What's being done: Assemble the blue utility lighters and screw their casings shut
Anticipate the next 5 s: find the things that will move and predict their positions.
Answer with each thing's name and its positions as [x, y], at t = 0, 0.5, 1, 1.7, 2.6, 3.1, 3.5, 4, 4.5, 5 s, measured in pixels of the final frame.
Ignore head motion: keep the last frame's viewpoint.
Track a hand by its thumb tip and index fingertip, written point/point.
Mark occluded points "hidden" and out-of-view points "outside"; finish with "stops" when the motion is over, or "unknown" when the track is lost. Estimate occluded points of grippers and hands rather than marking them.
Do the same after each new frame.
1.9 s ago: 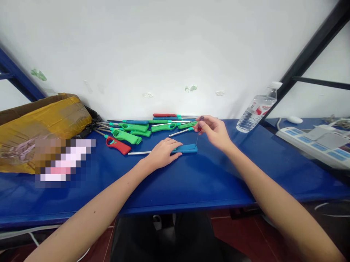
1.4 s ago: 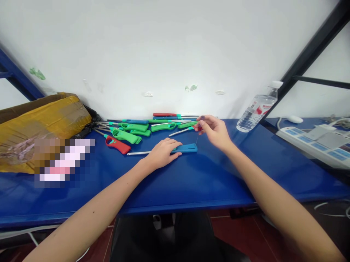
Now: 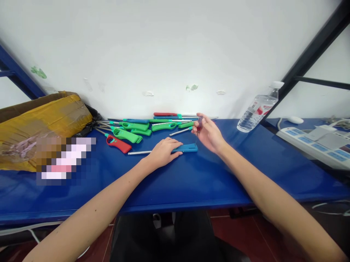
right hand: [202, 118]/[198, 115] [203, 119]/[197, 119] [208, 111]/[201, 120] [198, 115]/[198, 122] [203, 110]/[203, 123] [206, 110]/[209, 125] [200, 112]/[204, 122] [203, 111]/[207, 121] [206, 113]/[206, 120] [207, 109]/[205, 121]

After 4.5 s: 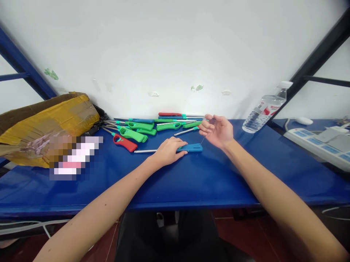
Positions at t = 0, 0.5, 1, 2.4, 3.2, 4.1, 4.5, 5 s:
small screwdriver with red-purple handle: [209, 128] [209, 128] [209, 129] [212, 128] [208, 129] [210, 127] [224, 118] [208, 138]
right hand: [213, 113]/[212, 120] [213, 109]/[211, 121] [214, 108]/[212, 125] [218, 106]/[213, 123] [211, 108]/[212, 125] [214, 108]/[213, 124] [226, 106]/[222, 121] [202, 146]/[202, 147]

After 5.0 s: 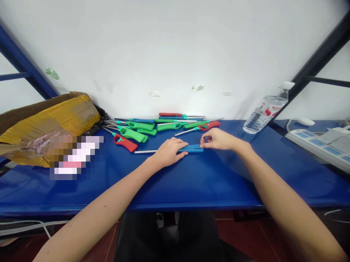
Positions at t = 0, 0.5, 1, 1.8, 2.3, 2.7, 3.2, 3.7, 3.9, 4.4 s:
left hand: [187, 153]/[189, 145] [187, 153]/[189, 145] [181, 154]/[182, 144] [181, 154]/[182, 145] [180, 155]/[181, 147] [181, 155]/[181, 147] [177, 154]/[180, 147] [171, 156]/[172, 146] [170, 156]/[170, 147] [171, 152]/[171, 145]
right hand: [203, 147]/[203, 148] [205, 145]/[208, 146] [197, 136]/[195, 137] [192, 154]/[188, 148] [192, 153]/[187, 148] [193, 153]/[189, 148] [195, 151]/[191, 145] [191, 145]/[186, 141] [191, 143]/[186, 140] [190, 141]/[188, 141]

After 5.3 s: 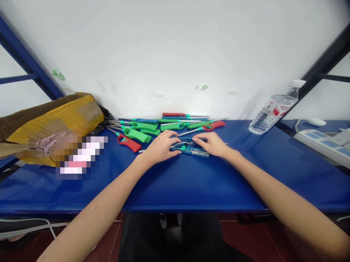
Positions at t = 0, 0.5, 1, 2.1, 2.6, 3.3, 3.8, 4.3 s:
metal lighter nozzle with teal collar: [142, 151] [143, 150] hidden [164, 148] [164, 150] hidden hidden hidden
left hand: [180, 152]/[182, 144] [179, 151]/[180, 142] [175, 148]/[175, 145] [169, 153]/[169, 147] [169, 154]/[172, 151] [171, 154]/[173, 154] stops
right hand: [193, 139]/[191, 142] [193, 139]/[192, 141] [194, 139]/[189, 140] [192, 147]/[187, 140] stops

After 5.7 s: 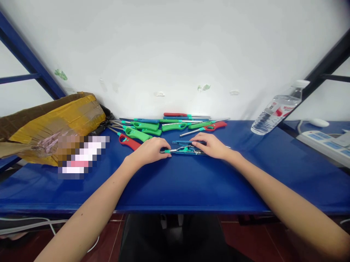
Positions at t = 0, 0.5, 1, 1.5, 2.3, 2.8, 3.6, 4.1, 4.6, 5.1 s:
metal lighter nozzle with teal collar: [166, 151] [166, 151] [166, 150] [167, 146] [169, 141] [167, 147] [147, 149] [147, 149] [145, 151] [143, 151]
clear lighter fuel tank: hidden [203, 152] [203, 152] [201, 152] [201, 153] [201, 155] [199, 154] [196, 142] [196, 143] [195, 145]
teal lighter trigger: [185, 149] [185, 149] [186, 150] [184, 150] [183, 152] [183, 156] stops
left hand: [170, 155]/[171, 152] [170, 155]/[172, 152] [170, 154]/[171, 152] [171, 148]/[173, 148] [171, 143]/[173, 141] [170, 148]/[172, 146] [182, 158]/[184, 148] [178, 148]/[181, 147] [175, 147]/[178, 148] [176, 146]/[178, 145]
right hand: [193, 143]/[188, 143] [198, 141]/[195, 141] [198, 140]/[193, 140] [197, 139]/[192, 138] [195, 141]/[190, 141] [200, 147]/[194, 150] [198, 156]/[195, 155] [198, 140]/[192, 139] [197, 139]/[194, 142] [196, 142]/[193, 143]

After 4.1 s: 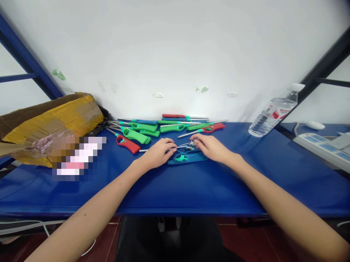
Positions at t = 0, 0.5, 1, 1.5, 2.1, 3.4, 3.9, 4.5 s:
teal lighter trigger: [181, 158] [181, 158] [181, 158] [183, 158] [182, 158] [183, 146] [182, 143] [183, 147]
left hand: [176, 150]/[179, 149] [173, 149]/[176, 149] [174, 148]/[177, 146] [181, 160]/[179, 159] [179, 158]/[178, 159] [180, 144]/[179, 147] [177, 143]/[178, 143] [179, 143]/[179, 144]
right hand: [196, 141]/[190, 141] [195, 140]/[192, 144] [194, 144]/[192, 144] [193, 148]/[191, 149] [189, 150]/[186, 149] [187, 148]/[183, 146] [187, 147]/[185, 144] [185, 151]/[180, 146]

